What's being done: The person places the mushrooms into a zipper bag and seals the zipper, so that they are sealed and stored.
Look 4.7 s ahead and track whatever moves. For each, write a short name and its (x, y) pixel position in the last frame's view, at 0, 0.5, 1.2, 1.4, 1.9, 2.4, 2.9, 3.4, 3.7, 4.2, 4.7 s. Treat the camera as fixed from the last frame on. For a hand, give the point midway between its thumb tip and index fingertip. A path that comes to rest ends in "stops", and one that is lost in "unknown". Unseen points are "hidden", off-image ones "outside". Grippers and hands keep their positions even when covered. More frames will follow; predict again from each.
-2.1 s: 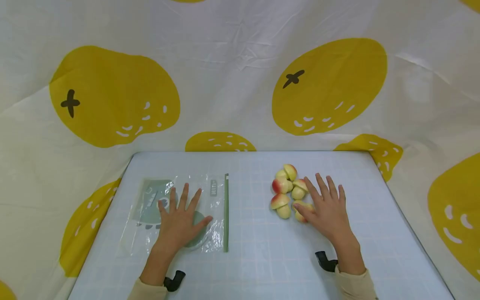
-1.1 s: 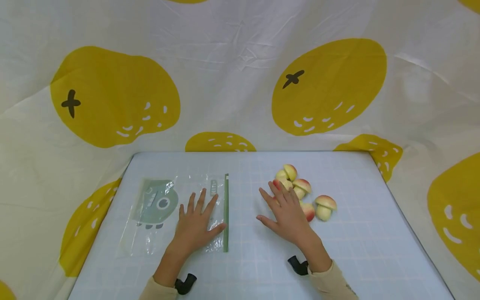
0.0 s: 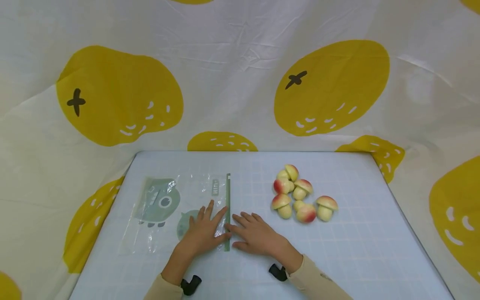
left hand: (227, 222) (229, 225) (222, 225) (218, 224) (213, 226) (210, 221) (212, 221) stops

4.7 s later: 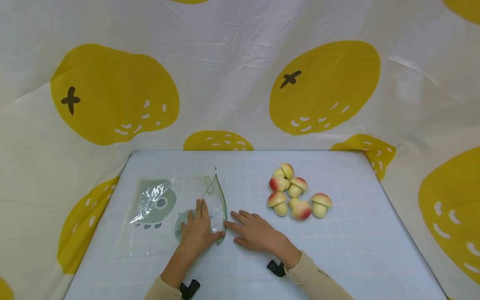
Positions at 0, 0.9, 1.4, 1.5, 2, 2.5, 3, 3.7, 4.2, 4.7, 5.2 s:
red and cream toy mushroom: (320, 205) (320, 205) (320, 205) (320, 205) (320, 205) (320, 205) (320, 204) (320, 205) (324, 196) (304, 192) (279, 189)
right hand: (228, 234) (257, 210) (291, 192) (298, 189) (327, 185) (328, 195) (325, 199) (326, 199) (330, 192) (310, 187) (285, 186)

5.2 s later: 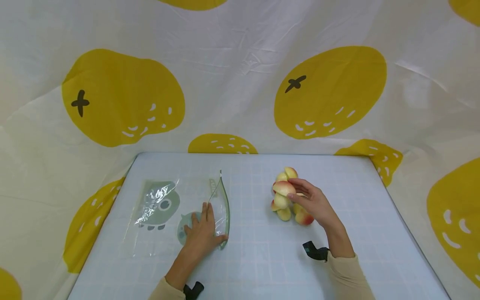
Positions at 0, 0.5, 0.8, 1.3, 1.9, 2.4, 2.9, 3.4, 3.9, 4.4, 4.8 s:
red and cream toy mushroom: (283, 193) (259, 192) (243, 195) (225, 199) (221, 202) (214, 199) (204, 194) (194, 188) stops
right hand: (288, 190) (263, 188) (245, 190) (227, 195) (220, 197) (217, 195) (214, 194) (207, 196) (204, 198) (219, 199) (232, 201)

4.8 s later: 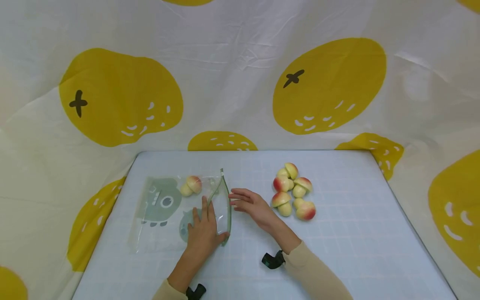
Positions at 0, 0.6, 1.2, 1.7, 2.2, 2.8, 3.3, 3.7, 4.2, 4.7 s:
red and cream toy mushroom: (301, 187) (301, 187) (301, 187) (301, 187) (301, 187) (301, 188) (301, 187) (302, 185) (300, 180) (284, 178)
right hand: (232, 198) (254, 193) (288, 181) (305, 172) (312, 176) (307, 180) (306, 181) (309, 179) (307, 174) (290, 172)

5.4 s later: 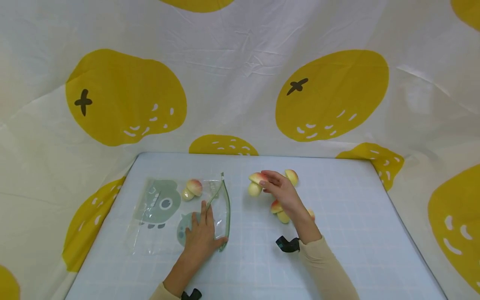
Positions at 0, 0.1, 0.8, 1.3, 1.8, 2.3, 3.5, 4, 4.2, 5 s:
red and cream toy mushroom: (257, 183) (253, 185) (230, 198) (225, 202) (219, 202) (212, 197) (193, 196) (187, 197) stops
right hand: (261, 178) (257, 179) (232, 192) (225, 197) (222, 199) (219, 198) (213, 189) (211, 187) (210, 187) (227, 191)

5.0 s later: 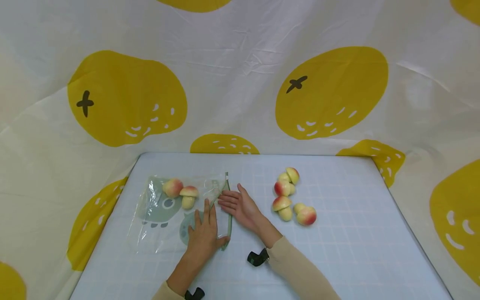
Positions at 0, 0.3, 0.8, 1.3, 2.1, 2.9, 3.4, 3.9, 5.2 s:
red and cream toy mushroom: (305, 214) (305, 214) (305, 214) (305, 214) (305, 214) (305, 214) (305, 214) (305, 213) (292, 194)
right hand: (228, 190) (234, 192) (243, 193) (260, 194) (301, 193) (309, 208) (306, 211) (306, 211) (294, 193)

